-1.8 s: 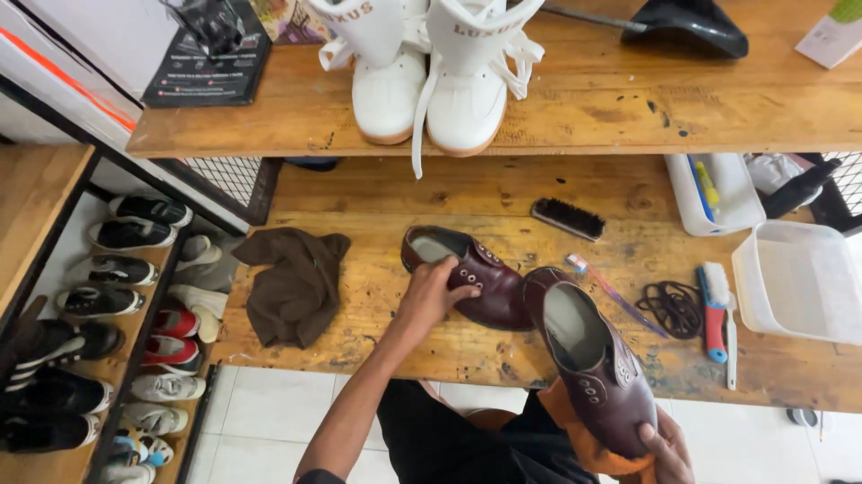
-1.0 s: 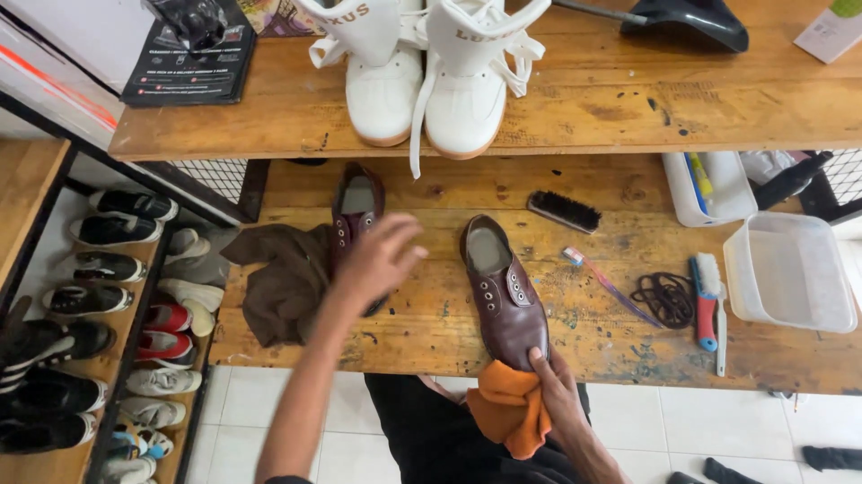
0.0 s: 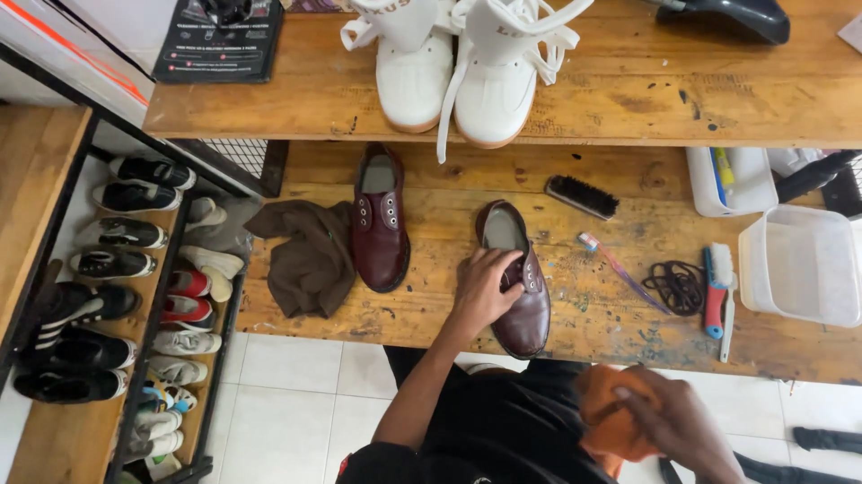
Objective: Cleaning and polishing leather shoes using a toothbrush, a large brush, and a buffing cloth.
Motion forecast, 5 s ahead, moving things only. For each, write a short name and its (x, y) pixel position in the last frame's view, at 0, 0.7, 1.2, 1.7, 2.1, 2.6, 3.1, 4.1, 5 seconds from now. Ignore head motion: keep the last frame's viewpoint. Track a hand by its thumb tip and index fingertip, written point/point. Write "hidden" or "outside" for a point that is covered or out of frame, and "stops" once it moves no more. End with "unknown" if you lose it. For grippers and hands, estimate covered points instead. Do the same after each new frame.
burgundy leather shoe: (516, 280) (514, 264) (511, 256) (505, 251) (501, 231) (505, 250) stops
orange cloth: (614, 417) (523, 329) (531, 314) (525, 311) (521, 289) (543, 314) (535, 304) (544, 319) (536, 312)
left hand: (521, 284)/(520, 254) (506, 277)/(523, 254) (482, 279)/(499, 261) (479, 280)/(502, 268) (474, 276)/(488, 236) (477, 269)/(469, 229) stops
right hand: (620, 392)/(617, 391) (491, 353)/(488, 333) (503, 327)/(526, 288) (495, 324)/(499, 286) (487, 293)/(487, 249) (490, 336)/(504, 308) (483, 321)/(493, 291) (498, 323)/(515, 293) (493, 320)/(499, 300)

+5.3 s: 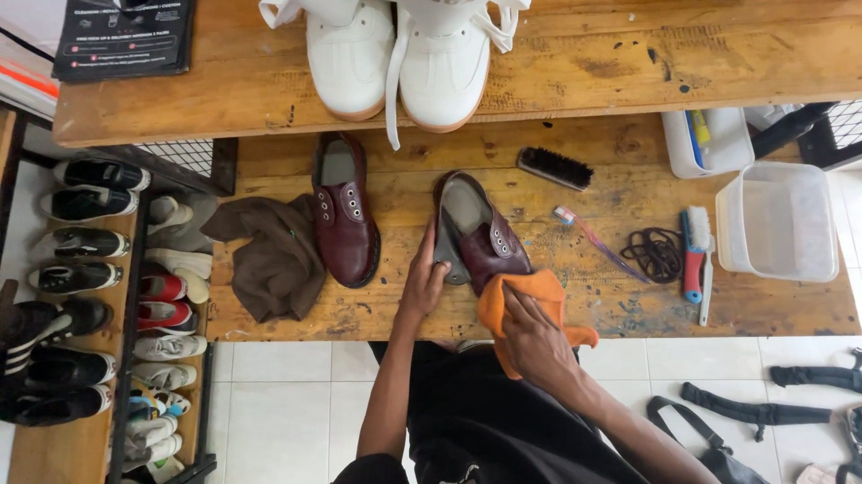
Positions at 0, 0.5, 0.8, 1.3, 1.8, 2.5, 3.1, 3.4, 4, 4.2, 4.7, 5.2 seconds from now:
burgundy leather shoe: (486, 242) (485, 243) (471, 236) (484, 246) (475, 235) (481, 249) (483, 244) (488, 253) (478, 244) (475, 229) (494, 307) (515, 332)
orange cloth: (531, 317) (541, 290) (528, 265) (533, 302) (527, 269) (541, 295) (529, 315) (512, 324) (479, 344) (454, 340) (421, 294) (429, 268)
left hand: (450, 260)/(434, 217) (431, 266)/(442, 251) (433, 259)/(448, 246) (432, 262)/(445, 251) (471, 268)/(447, 232) (481, 284)/(476, 261) (493, 337)/(493, 313) (498, 390)/(491, 317) (444, 340)/(445, 339) (418, 353)/(425, 351) (491, 334)/(492, 310) (450, 299)/(463, 261)
right hand: (499, 332)/(501, 316) (550, 276)/(543, 297) (488, 266)/(488, 250) (542, 320)/(552, 337) (496, 302)/(487, 282) (552, 282)/(552, 266) (521, 340)/(531, 317) unknown

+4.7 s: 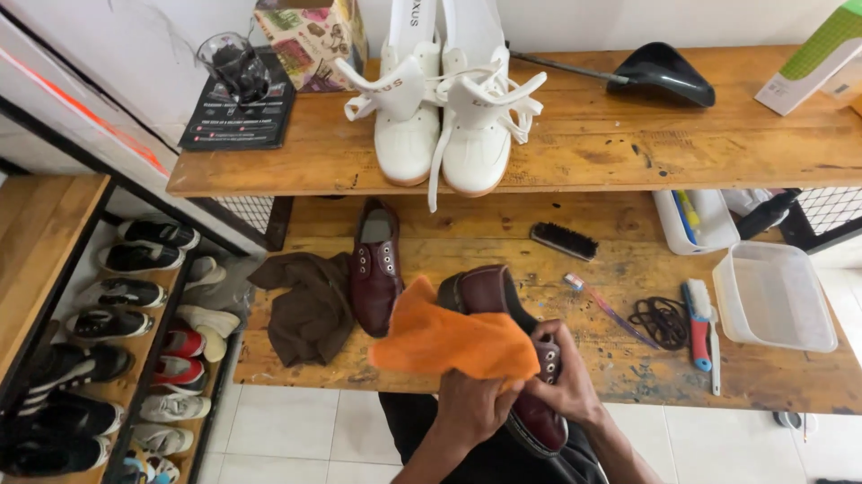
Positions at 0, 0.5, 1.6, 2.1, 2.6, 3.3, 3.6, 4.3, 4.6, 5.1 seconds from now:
burgundy leather shoe: (519, 356) (539, 382) (536, 376) (555, 408) (543, 398) (510, 317) (518, 311) (518, 311) (509, 299) (517, 318)
orange cloth: (454, 339) (467, 305) (432, 347) (500, 332) (469, 322) (477, 411) (497, 415) (569, 387) (526, 358) (569, 392)
left hand: (518, 378)/(518, 358) (487, 328)/(495, 303) (421, 380)/(444, 368) (520, 334)/(513, 295) (464, 290)/(466, 278) (471, 394)/(454, 402) (491, 432)/(502, 415) (501, 363)/(492, 328) (508, 312)/(512, 287) (512, 315)/(507, 296)
right hand: (521, 376)/(536, 341) (542, 397)/(565, 367) (572, 398)/(579, 369) (559, 417)/(577, 397) (555, 406)/(568, 384) (498, 322)/(510, 304) (549, 365)/(506, 348) (596, 412)/(602, 416) (518, 343)/(524, 339) (576, 392)/(580, 387)

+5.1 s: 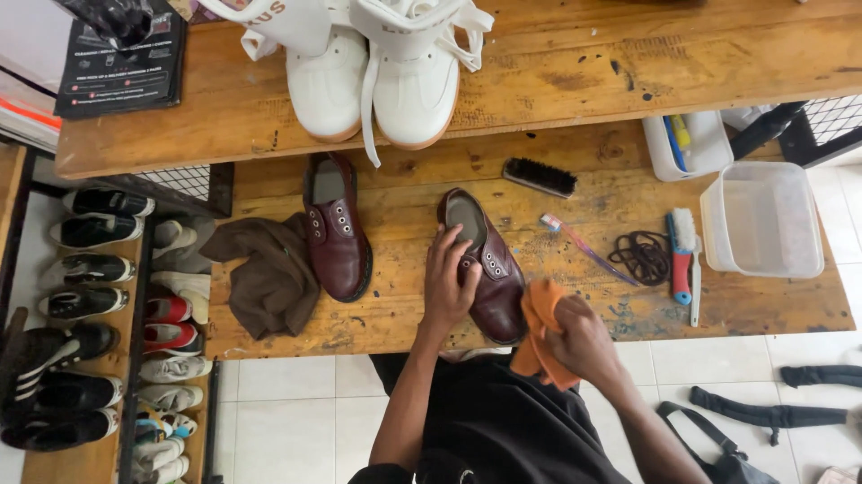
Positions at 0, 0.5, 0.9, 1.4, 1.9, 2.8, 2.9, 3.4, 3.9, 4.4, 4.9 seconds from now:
burgundy leather shoe: (337, 229) (337, 229) (337, 229) (337, 229) (337, 229) (337, 229) (337, 229) (337, 229) (336, 223) (394, 245) (393, 251)
burgundy leather shoe: (485, 266) (484, 266) (474, 258) (454, 267) (454, 257) (449, 252) (452, 252) (449, 244) (451, 239) (451, 227) (451, 235)
orange cloth: (543, 333) (534, 357) (515, 307) (521, 344) (484, 308) (483, 318) (487, 324) (500, 305) (481, 299) (489, 297) (473, 346)
left hand: (479, 264)/(473, 243) (482, 263)/(468, 240) (488, 272)/(441, 240) (448, 274)/(418, 223) (467, 301)/(420, 230) (459, 307)/(401, 246) (453, 310)/(400, 243) (458, 294)/(414, 249) (376, 269)/(319, 248) (430, 299)/(382, 273) (467, 362)/(444, 294)
right hand: (549, 333)/(553, 328) (543, 374)/(540, 374) (501, 296)/(508, 303) (530, 347)/(519, 324) (471, 322)/(470, 321) (495, 356)/(467, 331) (502, 357)/(479, 342) (498, 299)/(496, 304) (437, 326)/(462, 273) (470, 317)/(472, 270) (497, 359)/(495, 359)

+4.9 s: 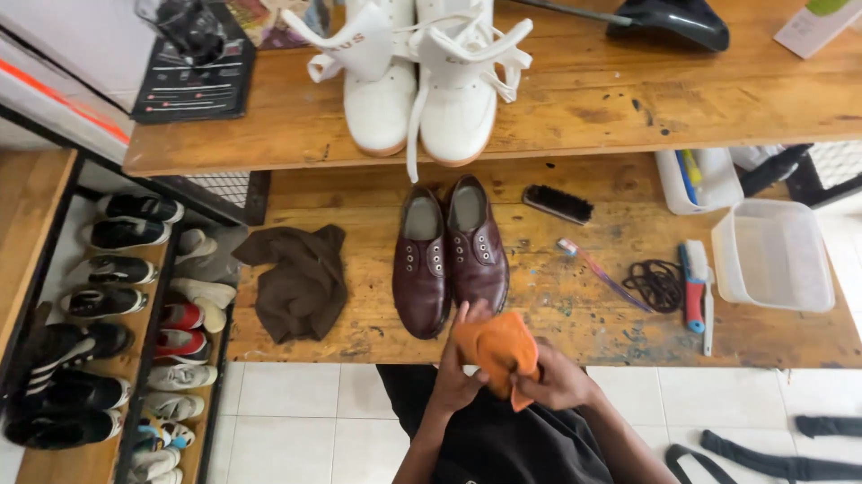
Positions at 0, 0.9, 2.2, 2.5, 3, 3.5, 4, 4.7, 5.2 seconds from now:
orange cloth: (498, 352) (513, 371) (529, 411) (509, 404) (464, 374) (282, 296) (345, 288) stops
dark shoelace: (653, 285) (653, 285) (653, 285) (658, 271) (655, 272) (628, 255) (545, 309) (517, 329) (517, 326)
left hand: (490, 369)/(468, 306) (472, 403)/(482, 368) (509, 384)/(499, 390) (490, 378)/(483, 380) (418, 326)/(413, 319) (330, 286)/(316, 264) (502, 327)/(497, 298) (511, 332)/(507, 319) (512, 331)/(515, 321)
right hand: (517, 371)/(515, 371) (560, 368)/(543, 364) (545, 354)/(537, 328) (628, 282)/(631, 273) (625, 274)/(631, 268) (629, 249)/(625, 234) (543, 310)/(542, 298) (518, 332)/(511, 329) (517, 332)/(515, 325)

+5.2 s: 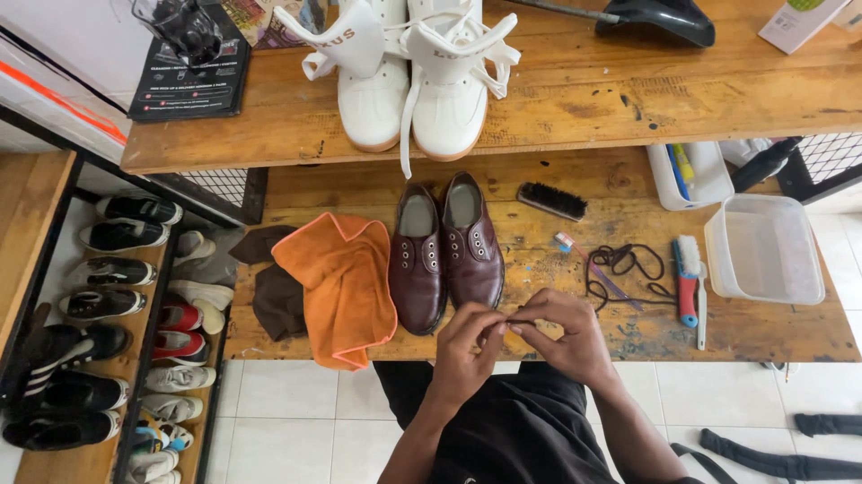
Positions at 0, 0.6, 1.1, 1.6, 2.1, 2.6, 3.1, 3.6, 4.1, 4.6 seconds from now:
dark shoelace: (509, 320) (503, 333) (500, 320) (495, 304) (519, 324) (504, 318) (463, 289) (484, 281) (509, 321) (509, 318)
red and blue scrub brush: (687, 280) (687, 280) (687, 280) (687, 280) (687, 280) (687, 280) (662, 256) (638, 268) stops
left hand: (504, 325)/(508, 315) (471, 299)/(475, 297) (418, 288)/(421, 285) (410, 286)/(412, 283) (508, 324)/(515, 319) (412, 298)/(420, 295) (260, 320)/(274, 318) (335, 315)/(337, 313) (516, 327)/(506, 285) (512, 324)/(507, 288)
right hand: (510, 326)/(508, 320) (505, 338)/(499, 332) (524, 333)/(520, 327) (541, 317)/(534, 311) (522, 326)/(513, 320) (530, 328)/(518, 325) (582, 281)/(583, 276) (627, 247)/(628, 246) (512, 309)/(503, 303) (516, 314)/(503, 304)

